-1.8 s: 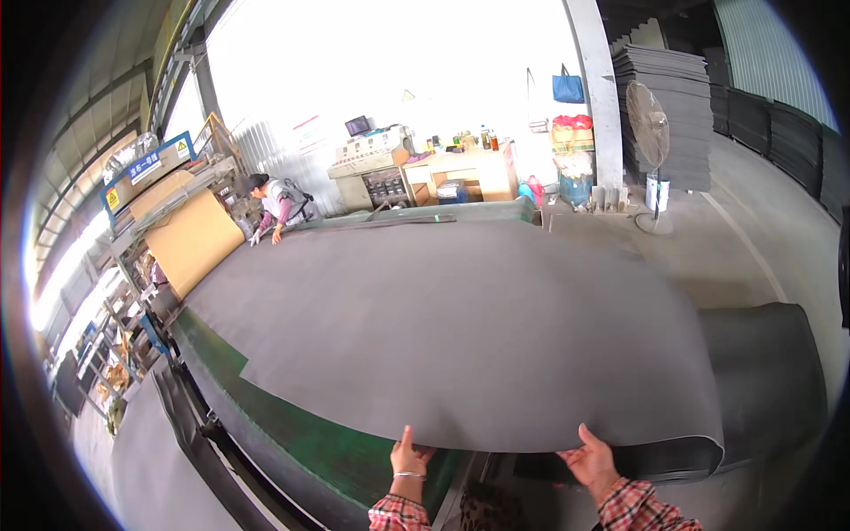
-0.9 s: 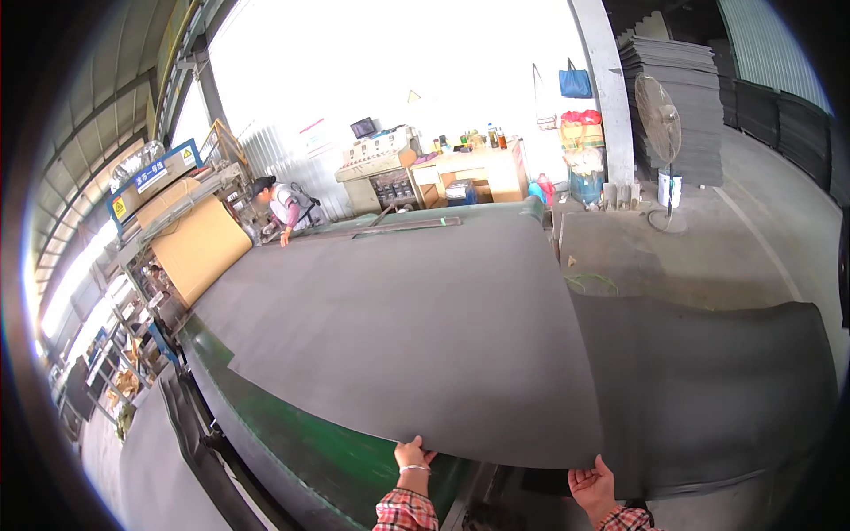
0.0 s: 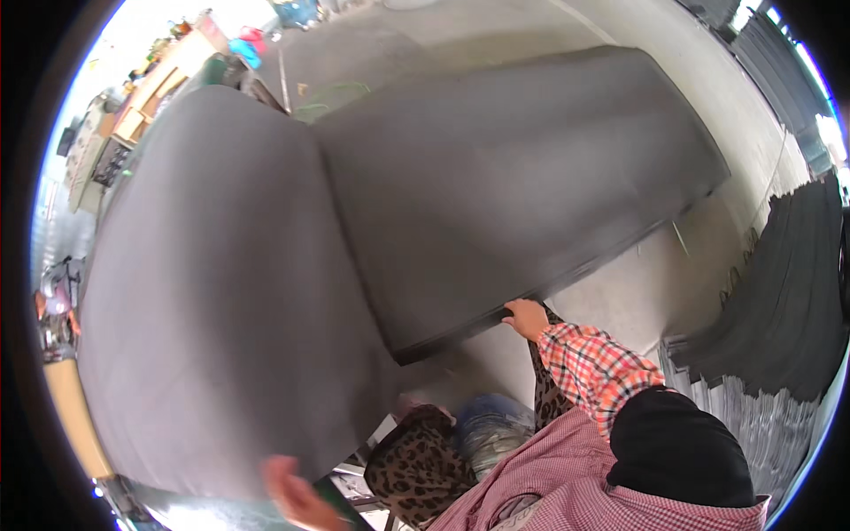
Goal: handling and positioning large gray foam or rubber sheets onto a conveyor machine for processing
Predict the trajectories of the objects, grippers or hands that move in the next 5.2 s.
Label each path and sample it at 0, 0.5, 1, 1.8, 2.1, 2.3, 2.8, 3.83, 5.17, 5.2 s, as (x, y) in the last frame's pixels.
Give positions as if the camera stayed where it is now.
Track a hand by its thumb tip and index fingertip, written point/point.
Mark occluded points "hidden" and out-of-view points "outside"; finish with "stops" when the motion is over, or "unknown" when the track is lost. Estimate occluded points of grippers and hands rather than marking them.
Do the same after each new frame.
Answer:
large gray foam sheet: (511, 179) (511, 179) (484, 165) (171, 191) (187, 274) (185, 285) (215, 296) (187, 321) (249, 242) (249, 242)
large gray foam sheet: hidden hidden (798, 200) (798, 200) (798, 200) (798, 200) (798, 200) (798, 200) (479, 196) (473, 193)
left hand: (317, 481)/(298, 465) (475, 430)/(467, 415) (392, 265)/(398, 270) unknown
right hand: (507, 325)/(510, 308) (503, 316)/(492, 296) (519, 266)/(515, 258) (666, 205)/(654, 196) (529, 274)/(512, 275) (441, 327)/(430, 329) (480, 295)/(464, 303) (403, 368)/(392, 376) (495, 304)/(492, 296) (493, 301)/(492, 295)

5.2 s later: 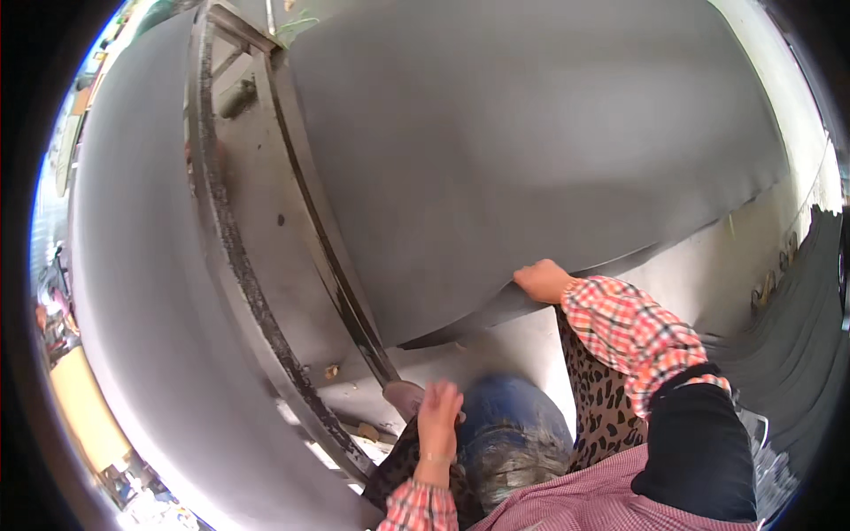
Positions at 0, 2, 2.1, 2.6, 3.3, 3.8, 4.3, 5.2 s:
large gray foam sheet: (518, 146) (139, 366) (138, 354) (140, 370) (200, 302) (233, 273) stops
left hand: (447, 391)/(435, 378) (237, 456)/(209, 435) (231, 456)/(208, 439) (236, 465)/(212, 453) (220, 482)/(200, 473) (489, 501)/(481, 472) (418, 286)/(395, 302) (126, 479)/(131, 489)
right hand: (524, 287)/(523, 279) (475, 432)/(431, 435) (507, 399)/(475, 393) (481, 403)/(461, 380) (559, 321)/(568, 287) (527, 307)/(512, 275) (569, 259)/(568, 254) (756, 426)/(788, 431)

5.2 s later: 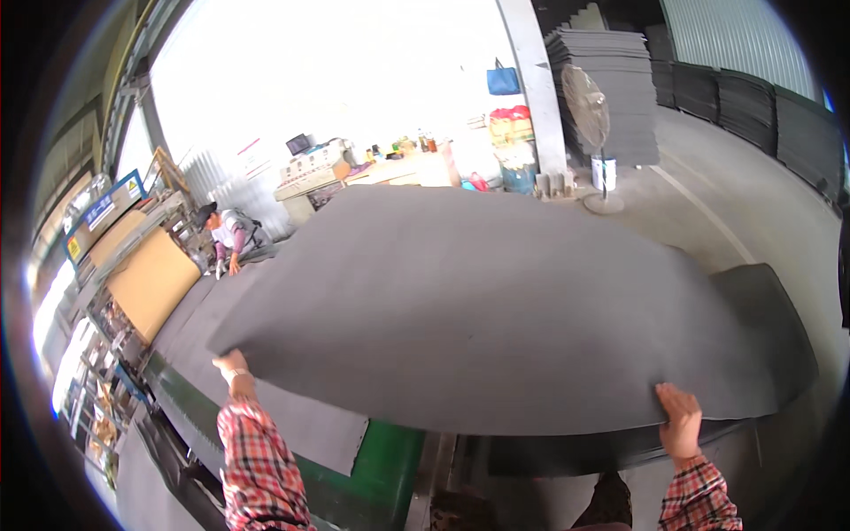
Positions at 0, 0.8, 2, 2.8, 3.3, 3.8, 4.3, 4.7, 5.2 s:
large gray foam sheet: (485, 312) (441, 341) (424, 333) (416, 354) (227, 306) stops
large gray foam sheet: (770, 325) (770, 325) (770, 325) (770, 325) (770, 325) (770, 325) (638, 329) (637, 266) (480, 346)
left hand: (272, 336)/(256, 339) (465, 433)/(443, 411) (410, 410)/(386, 392) (334, 408)/(318, 393) outside/(533, 522) (540, 511)/(536, 504) (555, 371)/(551, 376) (566, 186)/(542, 187) (241, 377)/(233, 361)
right hand: (682, 422)/(677, 390) (557, 465)/(547, 444) (581, 487)/(583, 482) (577, 496)/(582, 489) (582, 476)/(588, 456) (583, 473)/(584, 461) (615, 417)/(618, 417) (648, 309)/(649, 302) (542, 492)/(529, 476)

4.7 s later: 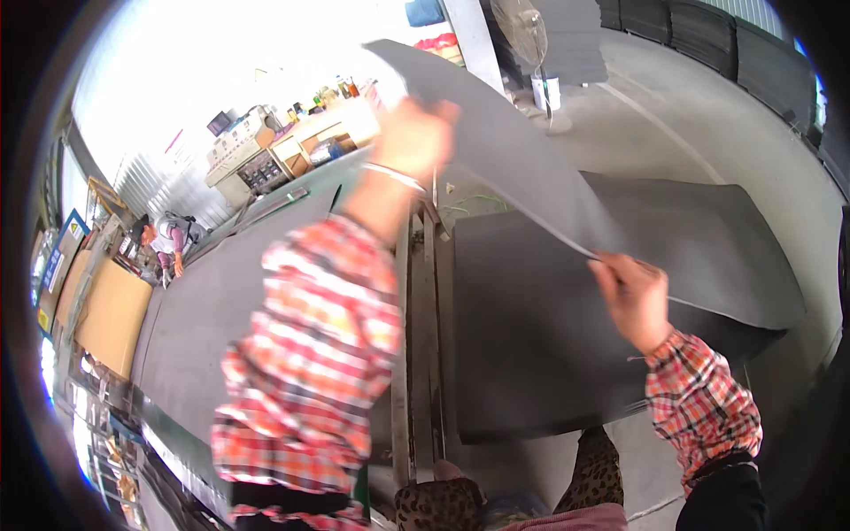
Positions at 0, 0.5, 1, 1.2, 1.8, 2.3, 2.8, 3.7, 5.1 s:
large gray foam sheet: (571, 206) (408, 338) (352, 348) (287, 376) (339, 360) (279, 350) (334, 354) (207, 315) (207, 315)
large gray foam sheet: (558, 332) (558, 332) (558, 332) (558, 332) (558, 332) (558, 332) (558, 332) (558, 332) (611, 270)
left hand: (446, 107)/(414, 115) (178, 422)/(166, 408) (186, 479)/(159, 468) (292, 474)/(267, 445) (333, 484)/(305, 459) (282, 441)/(260, 425) (288, 452)/(267, 435) outside/(470, 513) (506, 231)/(508, 240)
right hand: (596, 269)/(597, 259) (499, 493)/(478, 479) (398, 518)/(379, 507) outside/(353, 525) (519, 433)/(507, 422) (327, 441)/(309, 427) (387, 521)/(363, 502) (511, 432)/(505, 430) (596, 327)/(595, 325)

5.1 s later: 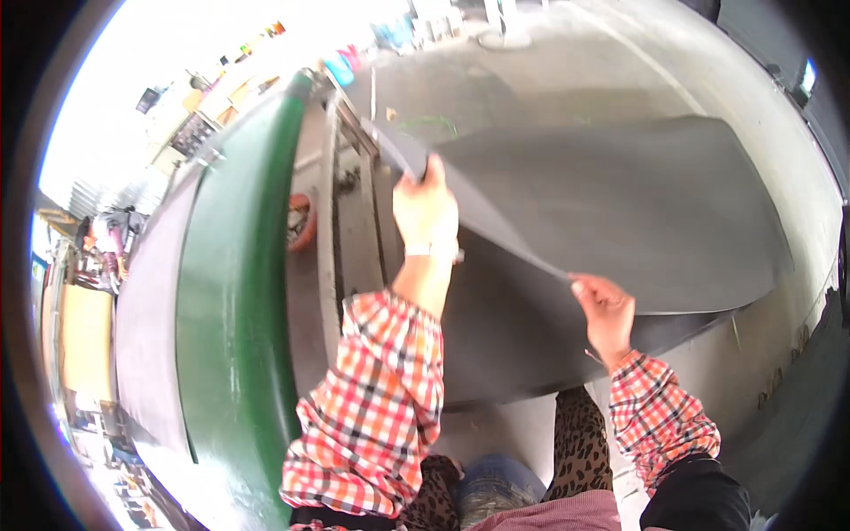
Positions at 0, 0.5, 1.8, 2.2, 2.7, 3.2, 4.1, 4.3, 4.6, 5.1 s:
large gray foam sheet: (598, 212) hidden (121, 435) (214, 353) hidden hidden hidden hidden hidden hidden
large gray foam sheet: (511, 325) (511, 325) (511, 325) (511, 325) (511, 325) (529, 269) (473, 104) (155, 271) (200, 357) (217, 377)
left hand: (427, 160)/(435, 172) (56, 305)/(55, 303) (280, 436)/(259, 419) (234, 439)/(213, 431) (273, 468)/(254, 449) (475, 452)/(465, 439) (126, 120)/(143, 146) unknown
right hand: (574, 290)/(573, 285) (743, 372)/(756, 304) (342, 456)/(317, 440) (423, 435)/(418, 407) (528, 394)/(522, 366) (524, 391)/(524, 385) (716, 280)/(721, 230) (680, 391)/(668, 350) (445, 466)/(403, 448) (414, 490)/(385, 478)

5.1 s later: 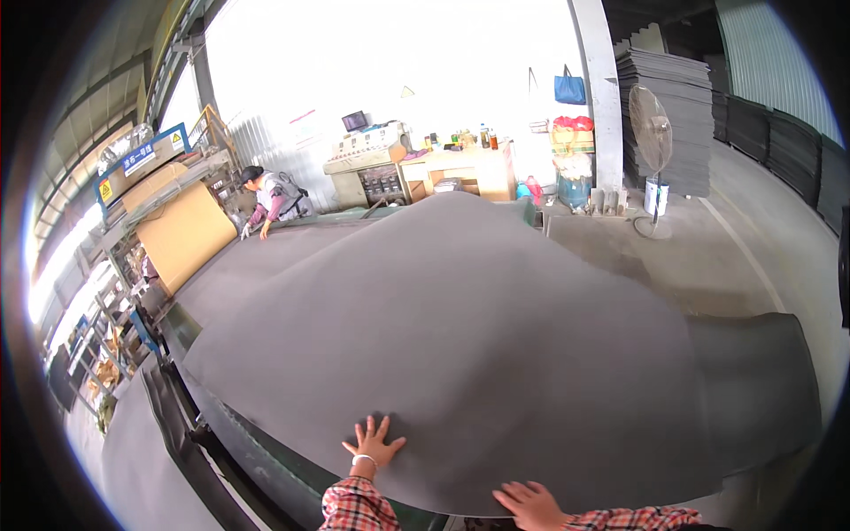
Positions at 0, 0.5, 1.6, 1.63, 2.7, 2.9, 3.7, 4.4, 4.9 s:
large gray foam sheet: (452, 358) (436, 353) (428, 347) (436, 340) (419, 301) (419, 301) (419, 301) (419, 301) hidden
large gray foam sheet: (757, 385) (757, 385) (757, 385) (757, 385) (648, 377) (669, 363) (551, 308) (495, 344) (452, 333)
left hand: (405, 443)/(385, 421) (443, 448)/(422, 419) (398, 419)/(392, 389) (390, 415)/(385, 384) (542, 443)/(537, 458) (578, 385)/(571, 384) (284, 333)/(247, 319) (421, 427)/(405, 409) (404, 415)/(390, 395)
right hand: (515, 512)/(505, 491) (544, 475)/(534, 460) (559, 493)/(564, 478) (573, 488)/(579, 473) (601, 467)/(603, 465) (629, 434)/(631, 430) (676, 448)/(666, 428) (632, 457)/(626, 442) (603, 465)/(598, 453)

